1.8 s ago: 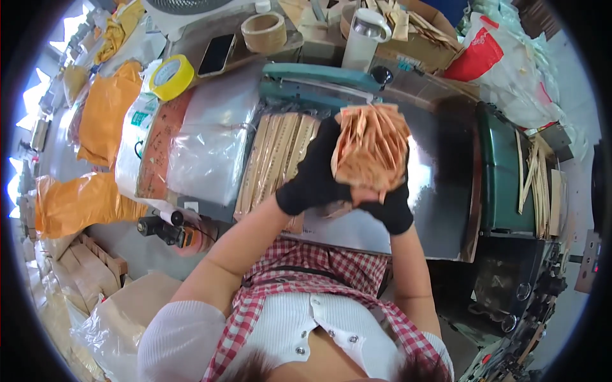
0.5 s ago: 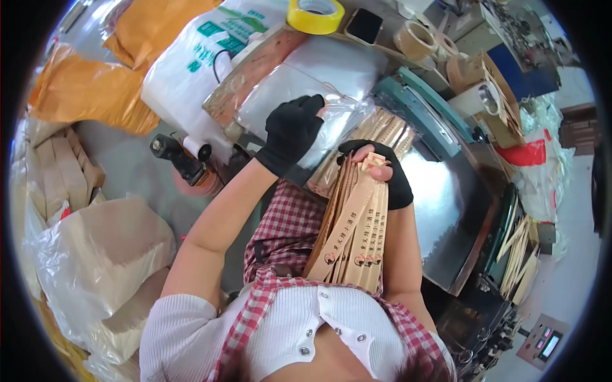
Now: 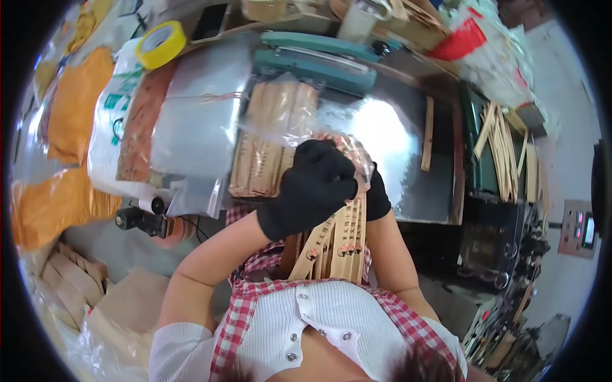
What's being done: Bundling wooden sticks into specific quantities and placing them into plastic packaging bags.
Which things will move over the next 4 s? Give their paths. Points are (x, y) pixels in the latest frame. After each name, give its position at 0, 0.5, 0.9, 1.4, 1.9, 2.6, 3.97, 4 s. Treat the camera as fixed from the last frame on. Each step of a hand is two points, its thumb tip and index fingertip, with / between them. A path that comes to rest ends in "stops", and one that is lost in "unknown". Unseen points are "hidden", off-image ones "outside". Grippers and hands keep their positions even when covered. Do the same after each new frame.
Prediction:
bundle of paper-sleeved wooden sticks: (335, 224) (348, 223) (333, 200) (326, 192) (402, 107) (342, 181) (298, 129) (297, 130)
small clear plastic bag: (292, 119) (379, 120) (356, 149) (333, 186) (413, 103) (352, 180) (298, 126) (298, 126)
left hand: (348, 191)/(354, 188) (389, 161)/(392, 164) (304, 203)/(311, 185) (292, 242)/(292, 234) (389, 33)/(399, 32) (305, 244)/(340, 102) (279, 137)/(261, 115) (279, 138)/(260, 117)
right hand: (348, 147)/(332, 129) (387, 159)/(368, 143) (365, 216)/(368, 204) (347, 254)/(356, 246) (493, 116)/(497, 110) (400, 200)/(404, 191) (360, 68)/(378, 56) (360, 68)/(378, 56)

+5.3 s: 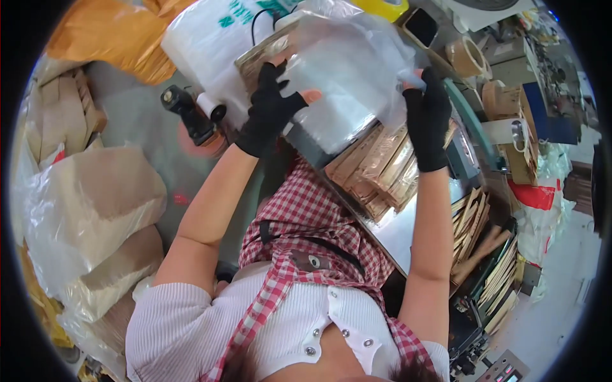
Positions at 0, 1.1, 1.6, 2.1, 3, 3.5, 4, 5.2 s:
bundle of paper-sleeved wooden sticks: (469, 224) (469, 224) (469, 224) (469, 224) (469, 224) (469, 224) (469, 224) (429, 240)
small clear plastic bag: (349, 67) (342, 85) (471, 101) (451, 157) (374, 69) (366, 83) stops
left hand: (316, 92)/(282, 56) (308, 78)/(302, 86) (365, 97)/(371, 73) (427, 182)/(424, 175) (310, 58)/(313, 48) (412, 180)/(431, 150) (435, 200)/(435, 175) (435, 227)/(430, 211)
right hand: (405, 85)/(415, 71) (358, 83)/(355, 86) (487, 153)/(484, 147) (447, 172)/(436, 172) (377, 86)/(390, 73) (500, 272)/(505, 281) (491, 275)/(498, 274) (433, 228)/(430, 218)

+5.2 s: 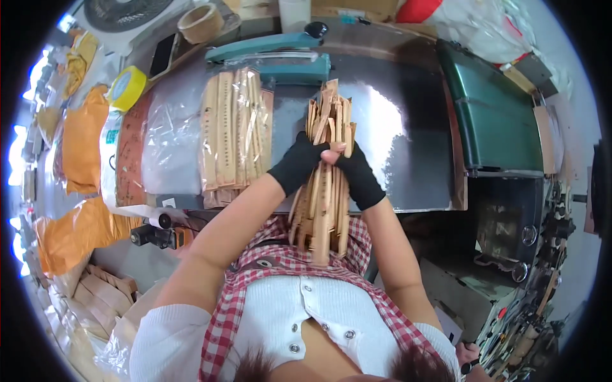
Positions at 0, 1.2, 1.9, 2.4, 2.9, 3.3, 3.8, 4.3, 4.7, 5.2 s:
bundle of paper-sleeved wooden sticks: (325, 172) (322, 107) (315, 171) (315, 127) (264, 211) (264, 216) (312, 218) (308, 200) (305, 201) (324, 124)
small clear plastic bag: (174, 134) (174, 134) (174, 134) (174, 134) (174, 134) (174, 140) (285, 106) (315, 153) (307, 190) (328, 116)
left hand: (340, 148)/(335, 136) (338, 136)/(307, 74) (321, 130)/(323, 125) (326, 183)/(292, 83) (261, 184)/(294, 148) (178, 160)/(160, 145) (324, 190)/(323, 187) (281, 209)/(280, 196) (265, 240)/(266, 221) (267, 82)/(272, 81)
right hand: (328, 155)/(328, 146) (313, 150)/(343, 83) (309, 146)/(310, 128) (299, 165)/(344, 92) (253, 171)/(244, 136) (267, 152)/(252, 149) (336, 127)/(302, 129) (334, 208)/(341, 194) (346, 241)/(354, 241) (400, 106)/(399, 97)

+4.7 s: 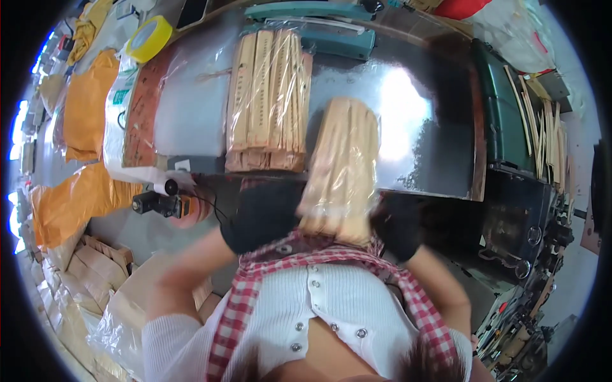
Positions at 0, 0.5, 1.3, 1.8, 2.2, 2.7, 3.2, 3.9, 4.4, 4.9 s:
bundle of paper-sleeved wooden sticks: (342, 170) (388, 89) (371, 135) (322, 108) (327, 86) (324, 89) (325, 91) (344, 114) (333, 119) (333, 119)
small clear plastic bag: (342, 160) (387, 85) (375, 124) (325, 98) (327, 83) (324, 88) (324, 86) (344, 114) (333, 119) (333, 119)
large plastic bag with green print: (116, 115) (116, 115) (116, 115) (116, 115) (116, 115) (116, 115) (116, 115) (116, 115) (136, 138) (141, 140)
left hand: (296, 209)/(299, 189) (346, 37)/(349, 38) (360, 103)/(352, 92) (331, 95)/(332, 82) (323, 56)/(327, 56) (314, 95)/(299, 84) (323, 94)/(311, 77) (176, 158)/(162, 149) (165, 164)/(153, 153) (133, 157)/(134, 154)
right hand: (375, 217)/(384, 216) (453, 89)/(453, 81) (398, 116)/(409, 98) outside (362, 1)/outside (364, 25)/(368, 14) (356, 64)/(372, 54) (352, 118)/(368, 98) (309, 140)/(310, 138) (254, 186)/(248, 183)

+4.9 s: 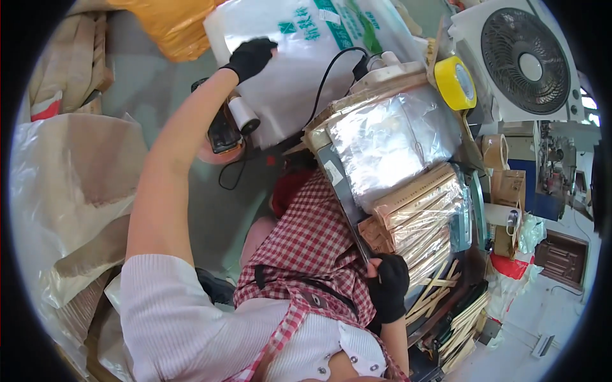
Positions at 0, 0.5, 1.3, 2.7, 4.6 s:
bundle of paper-sleeved wooden sticks: (418, 205) (418, 205) (418, 205) (419, 185) (295, 312)
small clear plastic bag: (418, 205) (418, 205) (418, 205) (419, 185) (295, 312)
large plastic bag with green print: (296, 57) (256, 237) (305, 259) (364, 291) outside
sealed clear pack of sleeved sticks: (373, 234) (373, 234) (373, 234) hidden (290, 312)
left hand: (268, 53)/(270, 50) (257, 296)/(250, 267) (278, 265)/(273, 256) (286, 253)/(304, 232) (334, 325)/(389, 319)
right hand: (369, 264)/(373, 261) (271, 215)/(267, 208) (305, 200)/(310, 194) (418, 188)/(424, 191) (319, 278)/(310, 255)

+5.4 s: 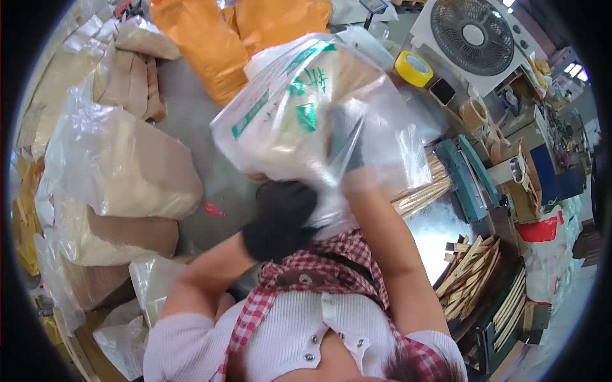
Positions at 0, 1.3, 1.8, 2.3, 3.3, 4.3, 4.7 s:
large plastic bag with green print: (316, 119) (298, 181) (366, 167) stops
bundle of paper-sleeved wooden sticks: (469, 277) (469, 277) (469, 277) (455, 274) (486, 232) (466, 250) (473, 236)
left hand: (323, 237)/(317, 222) (285, 142)/(284, 133) (439, 241)/(444, 226) (484, 263)/(471, 259) (470, 260)/(479, 209) (469, 238)/(479, 215) (475, 247)/(491, 199)
right hand: (333, 123)/(337, 115) (313, 179)/(311, 171) (504, 283)/(508, 291) (472, 266)/(464, 274) (460, 254)/(466, 233) (463, 254)/(460, 234) (464, 238)/(473, 230)

